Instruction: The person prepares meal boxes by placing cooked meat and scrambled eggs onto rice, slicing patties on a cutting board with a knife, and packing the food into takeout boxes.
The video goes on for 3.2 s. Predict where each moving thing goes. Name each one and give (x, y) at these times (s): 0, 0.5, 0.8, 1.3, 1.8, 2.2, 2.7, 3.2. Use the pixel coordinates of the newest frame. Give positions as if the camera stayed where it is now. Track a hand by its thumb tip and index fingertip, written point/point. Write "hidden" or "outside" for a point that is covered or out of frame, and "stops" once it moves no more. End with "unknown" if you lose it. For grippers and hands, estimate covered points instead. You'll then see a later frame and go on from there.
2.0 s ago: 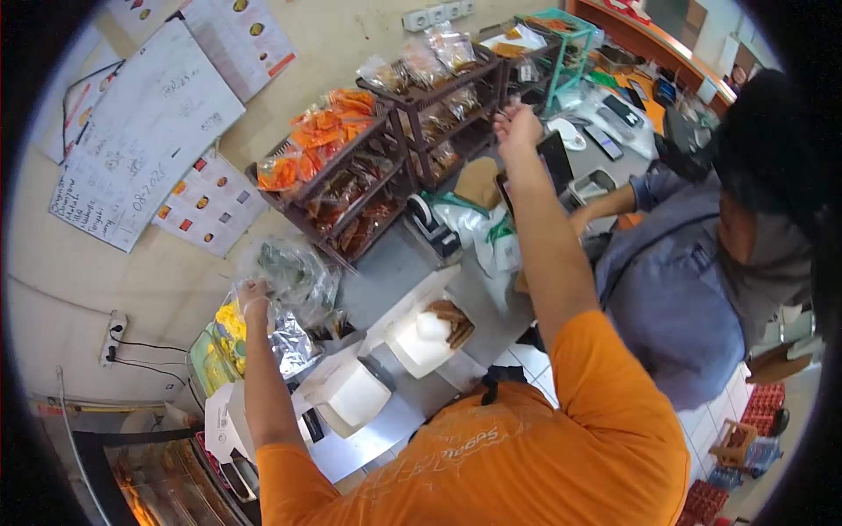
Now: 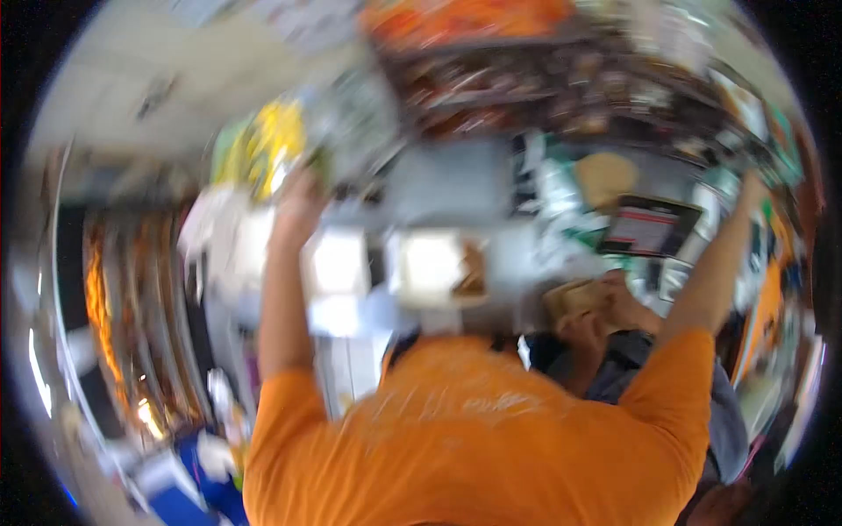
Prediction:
brown sauce packet: hidden hidden hidden (288, 315) (265, 446) (302, 494) (298, 478) (256, 316)
kitchen knife: hidden hidden hidden (243, 449) (243, 449) (240, 454) (244, 443) (291, 331)
green leafy vegetables: (317, 166) (424, 255) (420, 281) stops
left hand: (321, 196)/(317, 189) (410, 285)/(411, 275) (380, 257)/(377, 242) (270, 370)/(241, 335) (262, 448)/(264, 443) (298, 499)/(303, 495) (294, 480)/(295, 479) (252, 328)/(255, 322)
right hand: (740, 160)/(740, 171) (778, 169)/(773, 161) (769, 123)/(761, 113) (285, 306)/(293, 303) (255, 412)/(262, 409) (244, 454)/(240, 451) (244, 446)/(241, 435) (309, 368)/(315, 354)

